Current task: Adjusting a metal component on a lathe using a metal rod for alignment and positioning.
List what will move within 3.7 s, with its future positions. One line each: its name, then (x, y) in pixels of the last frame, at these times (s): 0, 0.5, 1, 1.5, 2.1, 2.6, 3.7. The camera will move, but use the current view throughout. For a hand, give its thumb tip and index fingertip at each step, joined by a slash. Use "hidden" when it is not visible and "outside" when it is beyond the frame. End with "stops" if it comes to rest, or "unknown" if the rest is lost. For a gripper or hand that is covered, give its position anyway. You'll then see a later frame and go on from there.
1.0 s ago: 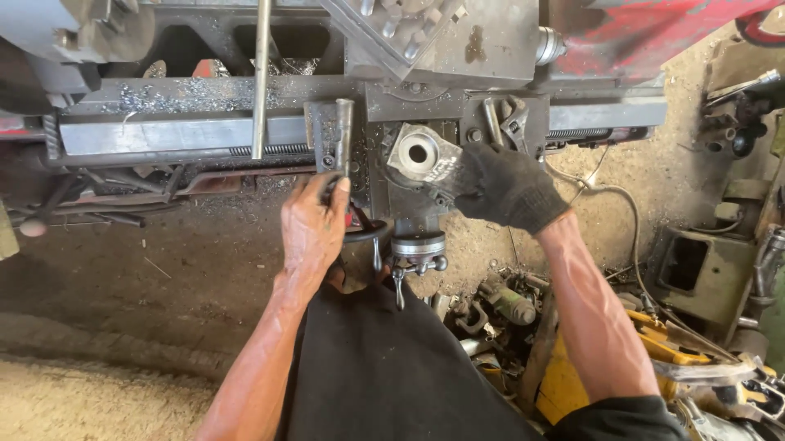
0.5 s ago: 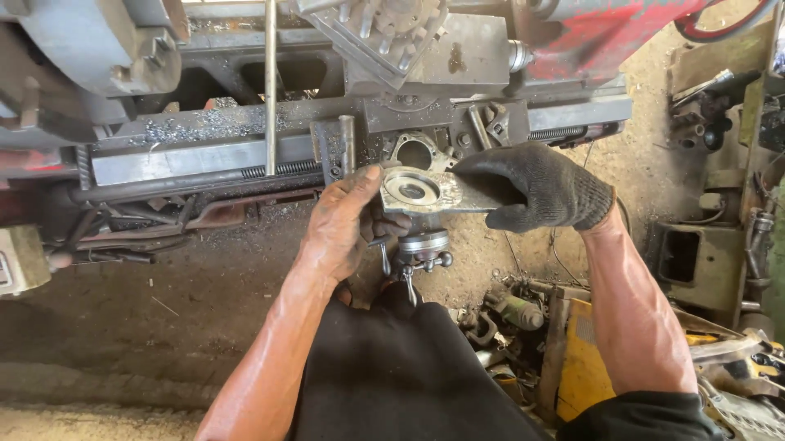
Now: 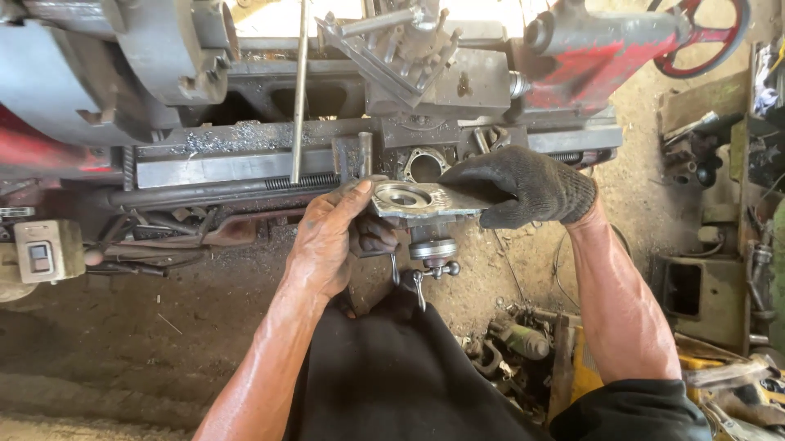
flat metal plate with round bored boss: (427, 200) (391, 216) (404, 294) (458, 235) (466, 203) (446, 180) (436, 179)
left hand: (366, 192)/(384, 187) (338, 201)/(348, 202) (384, 240)/(377, 272) (430, 198)/(425, 220) (433, 175)/(421, 177) (416, 162)/(403, 167) (418, 160)/(389, 173)
right hand: (482, 219)/(442, 180) (407, 208)/(399, 227) (410, 298)/(405, 295) (473, 273)/(487, 221) (490, 208)/(477, 193) (466, 215)/(482, 168) (435, 217)/(455, 151)

